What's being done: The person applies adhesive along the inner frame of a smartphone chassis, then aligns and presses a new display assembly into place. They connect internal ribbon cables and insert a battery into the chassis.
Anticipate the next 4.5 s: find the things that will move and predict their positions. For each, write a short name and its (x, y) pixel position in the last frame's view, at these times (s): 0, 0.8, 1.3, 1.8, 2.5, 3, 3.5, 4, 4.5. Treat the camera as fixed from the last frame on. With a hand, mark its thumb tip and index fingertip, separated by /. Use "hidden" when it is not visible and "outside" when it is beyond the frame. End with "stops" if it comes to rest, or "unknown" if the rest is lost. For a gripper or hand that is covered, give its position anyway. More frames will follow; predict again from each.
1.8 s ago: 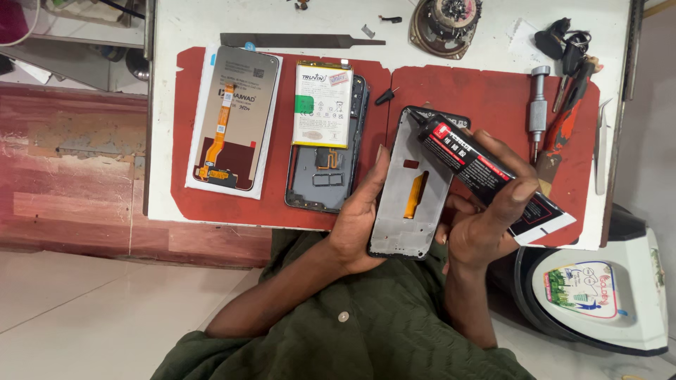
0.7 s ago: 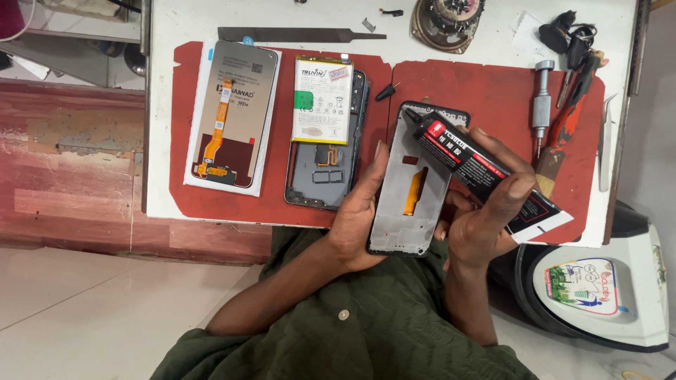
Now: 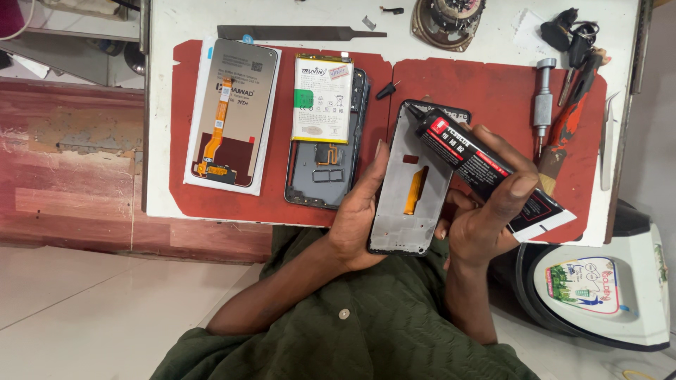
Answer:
left hand: (374, 151)/(435, 162) (374, 147)/(436, 160) (374, 150)/(440, 168) (375, 149)/(441, 176) (375, 150)/(443, 176) (374, 148)/(441, 175) (377, 147)/(443, 171) stops
right hand: (527, 186)/(487, 148) (532, 190)/(489, 144) (528, 187)/(490, 147) (534, 188)/(501, 146) (528, 188)/(496, 146) stops

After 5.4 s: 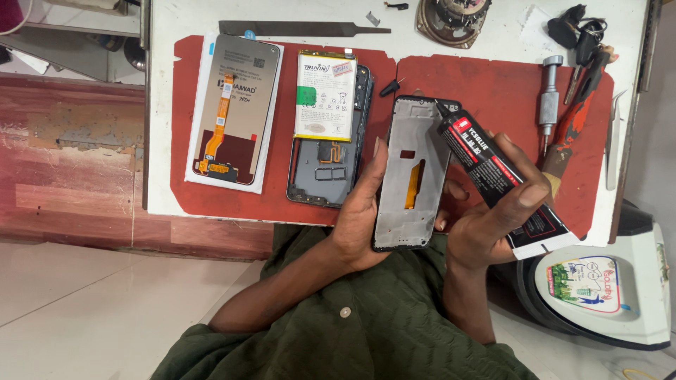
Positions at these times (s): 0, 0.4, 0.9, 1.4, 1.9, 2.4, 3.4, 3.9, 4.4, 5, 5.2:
gray phone mid-frame with black rim: (416, 173) (417, 173) (416, 173) (415, 172) (414, 171) (414, 172) (414, 172) (414, 172) (415, 172) (416, 166) (458, 233)
black and red glue tube: (500, 179) (495, 180) (503, 180) (506, 180) (513, 181) (508, 182) (514, 183) (517, 183) (517, 186) (565, 171) (517, 170)
left hand: (374, 145)/(442, 163) (376, 146)/(444, 168) (374, 145)/(443, 165) (372, 143)/(440, 157) (368, 142)/(441, 153) (368, 144)/(439, 157) (367, 143)/(440, 154) (367, 145)/(439, 139) (369, 144)/(440, 137) (385, 200)/(411, 119) (441, 308)/(480, 202)
right hand: (534, 194)/(506, 153) (531, 195)/(498, 149) (538, 197)/(510, 155) (544, 193)/(512, 154) (551, 193)/(518, 157) (545, 196)/(517, 154) (553, 197)/(522, 156) (554, 198)/(523, 161) (556, 202)/(525, 169) (624, 209)/(573, 158) (564, 210)/(506, 173)

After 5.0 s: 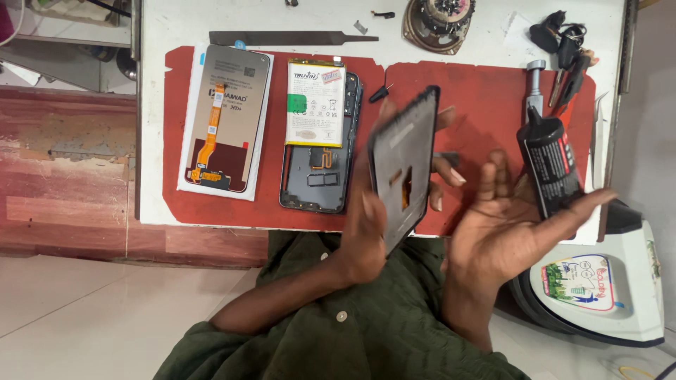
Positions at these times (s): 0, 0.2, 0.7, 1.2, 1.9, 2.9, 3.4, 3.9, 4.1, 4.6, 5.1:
gray phone mid-frame with black rim: (405, 169) (449, 233) (477, 298) (408, 220) (388, 237) (410, 177) stops
black and red glue tube: (551, 169) (506, 169) (489, 167) (495, 152) (542, 137) (442, 225) (432, 223) (431, 223) (432, 223) (435, 223) (438, 223)
left hand: (374, 202)/(399, 123) (431, 306)/(464, 201) (432, 344)/(456, 322) (305, 170)/(393, 120) (378, 180)/(449, 159) (406, 132)/(454, 108) stops
right hand: (608, 204)/(558, 155) (553, 207)/(496, 172) (561, 196)/(495, 159) (586, 166)/(496, 155) (627, 165)/(540, 135) (479, 241)/(436, 193) (465, 237)/(422, 189) (466, 234)/(424, 191) (466, 234)/(425, 191) (470, 233)/(426, 190) (472, 233)/(427, 188)

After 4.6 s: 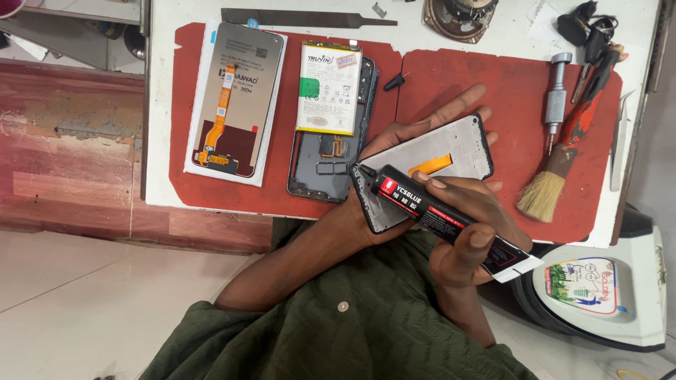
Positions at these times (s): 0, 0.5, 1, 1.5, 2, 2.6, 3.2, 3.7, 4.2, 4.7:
black and red glue tube: (449, 220) (452, 220) (456, 218) (460, 217) (461, 217) (464, 216) (471, 214) (471, 214) (471, 215) (479, 211)
right hand: (487, 233)/(441, 185) (489, 233)/(442, 183) (493, 231)/(444, 182) (498, 228)/(452, 182) (502, 228)/(453, 181) (504, 225)/(455, 181) (514, 227)/(465, 179) (514, 225)/(465, 180) (512, 225)/(463, 179) (522, 223)/(471, 182)

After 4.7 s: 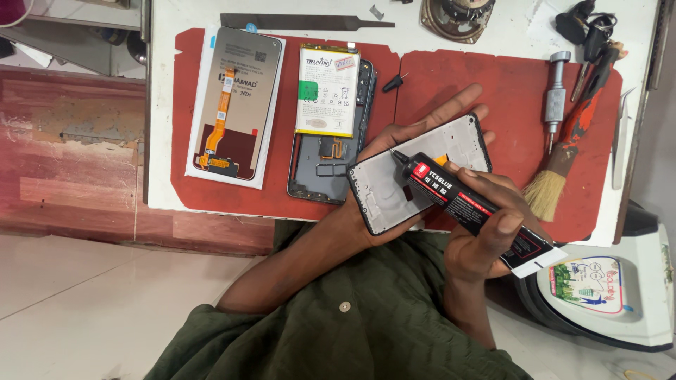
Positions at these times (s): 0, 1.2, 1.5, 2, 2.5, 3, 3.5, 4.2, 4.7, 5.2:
black and red glue tube: (475, 210) (475, 211) (477, 211) (480, 210) (482, 210) (481, 210) (487, 210) (491, 206) stops
right hand: (517, 221)/(468, 181) (513, 217)/(470, 178) (519, 217)/(475, 179) (519, 216)/(480, 179) (520, 215)/(481, 180) (518, 217)/(481, 179) (528, 213)/(486, 178) (532, 210)/(485, 179) (535, 208)/(492, 176) (538, 207)/(496, 178)

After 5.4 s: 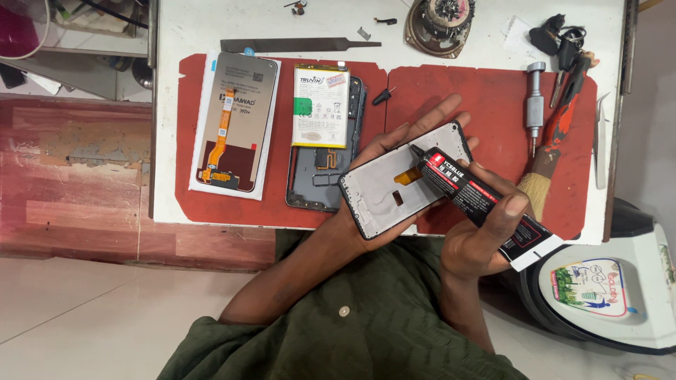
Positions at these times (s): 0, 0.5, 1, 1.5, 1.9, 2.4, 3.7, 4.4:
black and red glue tube: (482, 203) (504, 196) (494, 198) (495, 197) (494, 196) (493, 195) (497, 194) (499, 194)
right hand: (521, 202)/(481, 177) (550, 196)/(506, 178) (530, 195)/(487, 173) (531, 195)/(490, 171) (531, 195)/(493, 169) (531, 194)/(499, 168) (537, 194)/(504, 167) (536, 194)/(504, 168)

